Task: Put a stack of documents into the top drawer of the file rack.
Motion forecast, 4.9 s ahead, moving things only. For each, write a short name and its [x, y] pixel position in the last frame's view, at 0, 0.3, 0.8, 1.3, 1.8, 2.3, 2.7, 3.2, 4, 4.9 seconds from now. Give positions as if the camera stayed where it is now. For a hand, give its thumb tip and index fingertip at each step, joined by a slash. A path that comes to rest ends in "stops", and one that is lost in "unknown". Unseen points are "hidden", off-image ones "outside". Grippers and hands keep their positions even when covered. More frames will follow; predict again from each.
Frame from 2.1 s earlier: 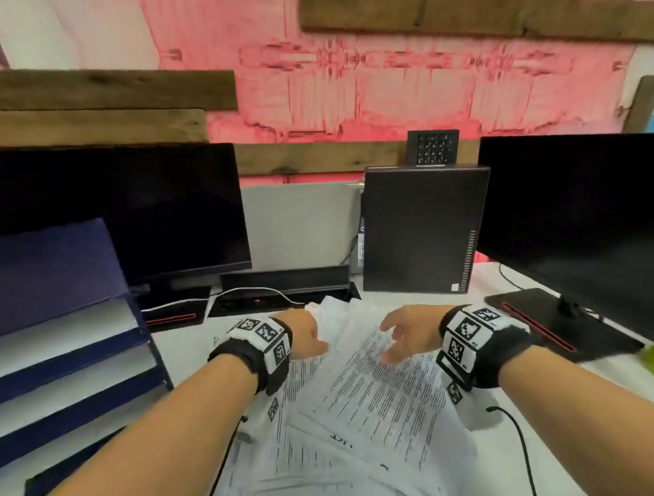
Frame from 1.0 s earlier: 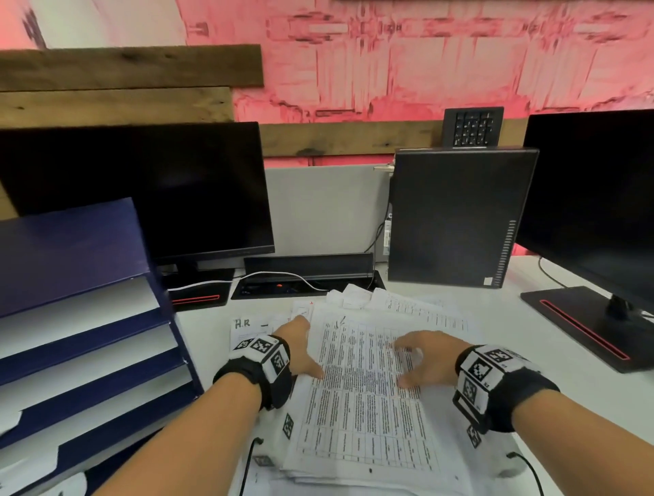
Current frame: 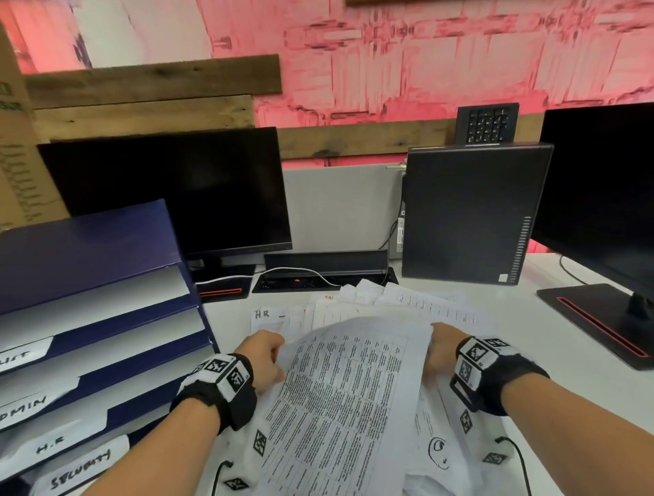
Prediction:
creased sheet headed TASK LIST: [429, 394] [386, 317] [418, 278] [430, 255] [435, 342] [367, 336] [363, 311] [373, 308] [305, 332] [308, 332]
printed sheet with a check mark: [342, 404] [339, 412] [328, 360] [321, 317] [302, 298] [306, 292] [289, 277] [287, 282] hidden hidden
thin stack of printed table sheets: hidden hidden [398, 434] [398, 434] [398, 434] [398, 434] [398, 434] [398, 434] [398, 434] [398, 350]
left hand: [280, 377]/[281, 363] [275, 382]/[272, 375] [265, 334]/[280, 331] [261, 303]/[267, 295] [246, 277]/[252, 273] [294, 294]/[297, 291] [263, 299]/[271, 282] [268, 293]/[274, 280] [259, 307]/[258, 288] [259, 310]/[258, 292]
right hand: [415, 372]/[422, 365] [419, 353]/[424, 356] [455, 283]/[452, 281] [489, 250]/[478, 253] [438, 273]/[432, 274] [355, 270]/[361, 258] [425, 273]/[436, 224] [457, 269]/[451, 271] [403, 285]/[411, 269] [436, 294]/[435, 298]

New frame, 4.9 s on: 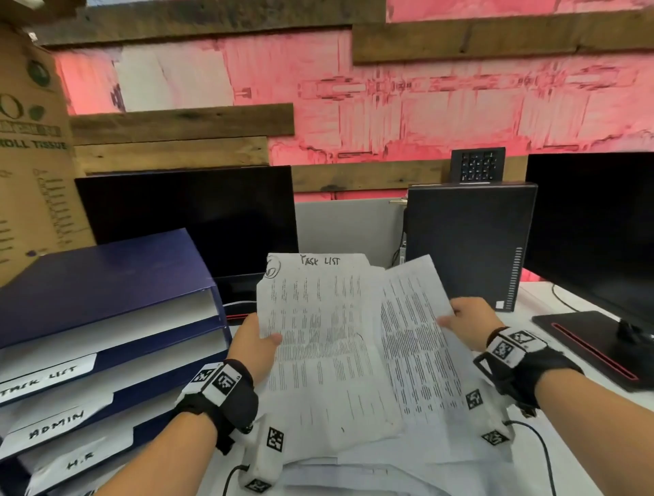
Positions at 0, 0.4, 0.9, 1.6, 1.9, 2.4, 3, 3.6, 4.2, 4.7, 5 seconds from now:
creased sheet headed TASK LIST: [322, 353] [340, 372] [344, 376] [278, 397] [248, 413] [254, 386] [215, 389] [117, 482] [88, 462] [124, 407] [132, 386]
thin stack of printed table sheets: [419, 353] [436, 280] [424, 251] [314, 362] [179, 408] [238, 362] [261, 442] [226, 494] [202, 476] [210, 439] [199, 422]
left hand: [278, 332]/[275, 315] [284, 337]/[294, 314] [287, 333]/[296, 312] [244, 343]/[248, 326] [243, 350]/[244, 336] [229, 351]/[234, 346] [164, 369]/[176, 357] [56, 377]/[51, 405] [19, 369]/[36, 358] [39, 366]/[37, 372] [67, 362]/[51, 368]
right hand: [439, 318]/[438, 321] [461, 278]/[454, 272] [429, 283]/[424, 275] [375, 288]/[361, 285] [349, 298]/[336, 308] [338, 362]/[340, 332] [331, 366]/[330, 341] [317, 323]/[307, 318] [318, 319]/[309, 311] [322, 311]/[314, 302] [317, 314]/[309, 304]

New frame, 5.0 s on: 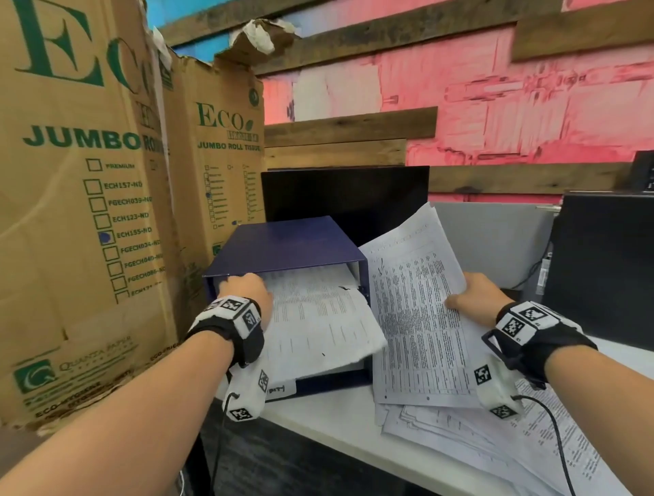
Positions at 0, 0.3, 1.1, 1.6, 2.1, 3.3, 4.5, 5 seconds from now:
creased sheet headed TASK LIST: [312, 317] [316, 313] [287, 285] [289, 290] stops
printed sheet with a check mark: hidden hidden hidden [450, 317] [385, 358] [306, 404] [321, 377] [332, 363]
thin stack of printed table sheets: [419, 315] [421, 316] [439, 301] [529, 275] [468, 316] [425, 343] [440, 346] [451, 347]
left hand: [266, 295]/[255, 297] [294, 291]/[284, 289] [332, 299]/[306, 289] [392, 296]/[379, 290] [319, 324]/[326, 329] [246, 371]/[243, 353] [309, 365]/[290, 342] [336, 401]/[315, 342]
right hand: [449, 302]/[442, 292] [450, 305]/[442, 294] [476, 295]/[471, 278] [489, 297]/[500, 289] [461, 301]/[465, 309] [453, 319]/[454, 322] [469, 321]/[474, 320] [485, 325]/[486, 328]

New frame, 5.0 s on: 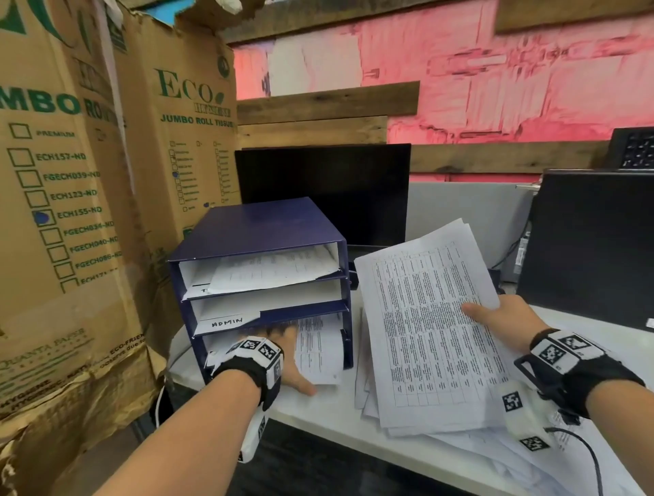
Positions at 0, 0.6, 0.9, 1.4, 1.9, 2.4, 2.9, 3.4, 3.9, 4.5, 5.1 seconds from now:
printed sheet with a check mark: [312, 348] [291, 331] [286, 332] [278, 334] stops
thin stack of printed table sheets: [431, 327] [422, 393] [392, 401] [309, 453] [304, 443] [300, 437] [288, 433] [286, 401] [285, 379] [287, 368] [289, 361]
left hand: [315, 386]/[294, 327] [308, 367]/[306, 337] [291, 360]/[302, 346] [235, 382]/[244, 391] [232, 378]/[233, 374] [237, 405]/[230, 410] [229, 401]/[230, 399] [230, 387]/[229, 382] [246, 389]/[240, 381] [249, 402]/[259, 376] [246, 392]/[260, 378]
right hand: [464, 304]/[466, 308] [446, 351]/[444, 348] [407, 357]/[407, 354] [358, 381]/[360, 402] [340, 404]/[355, 407] [358, 380]/[361, 371] [349, 396]/[341, 391] [338, 398]/[340, 383] [328, 405]/[324, 390] [322, 389]/[332, 348] [325, 392]/[316, 369]

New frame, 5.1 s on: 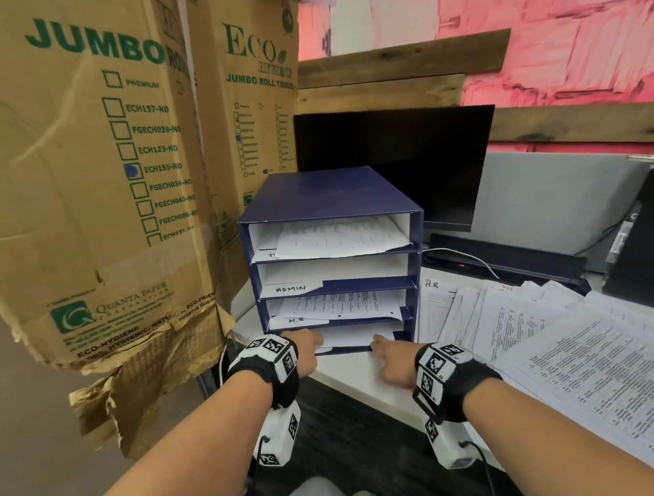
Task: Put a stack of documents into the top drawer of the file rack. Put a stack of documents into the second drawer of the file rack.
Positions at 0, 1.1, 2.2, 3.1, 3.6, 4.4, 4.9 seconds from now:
thin stack of printed table sheets: [353, 333] [320, 339] stops
printed table sheets: [593, 373] [604, 374] [546, 381] [546, 350] [547, 347] [552, 322] [535, 291]
stack of printed sheets with H.R. page: hidden hidden [649, 426] outside outside outside outside
left hand: [305, 358]/[317, 346] [513, 368]/[483, 355] [484, 351]/[480, 343] [493, 321]/[496, 307] [485, 319]/[486, 306] [486, 285]/[487, 276] [479, 289]/[479, 281]
right hand: [387, 368]/[375, 344] [581, 422]/[552, 411] outside/[647, 381] outside [641, 333]/[639, 315] [635, 310]/[640, 290] [628, 294]/[639, 271]

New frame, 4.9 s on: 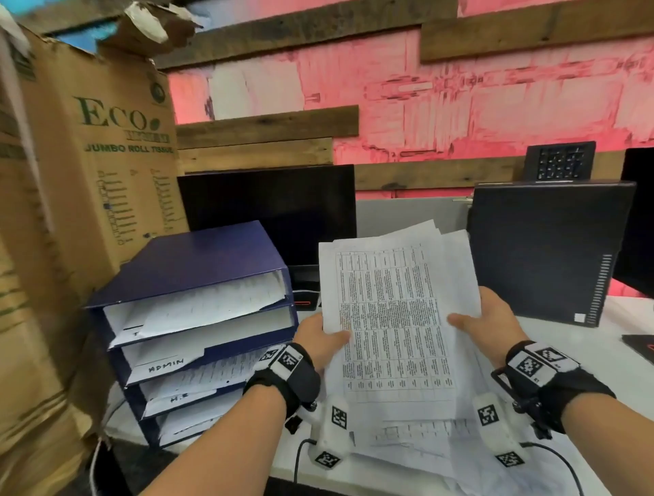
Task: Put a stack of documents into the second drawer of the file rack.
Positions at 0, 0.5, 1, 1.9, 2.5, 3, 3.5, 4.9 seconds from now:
printed table sheets: [393, 322] [334, 330] [331, 330] [304, 417] [238, 476] [237, 495] [241, 460] [253, 399]
stack of printed sheets with H.R. page: [462, 297] [401, 297] [389, 298] [391, 393] [369, 427] [381, 432] [385, 419] [380, 415]
left hand: [347, 330]/[349, 321] [287, 343]/[284, 340] [282, 333]/[245, 298] [248, 426]/[250, 432] [157, 480]/[175, 453] [158, 485]/[162, 471] [164, 435]/[176, 420] [239, 426]/[245, 400]
right hand: [451, 315]/[456, 295] [389, 321]/[394, 301] [380, 323]/[383, 307] [388, 370]/[390, 355] [391, 377]/[390, 363] [405, 379]/[408, 367] [410, 372]/[413, 361] [402, 373]/[409, 356]

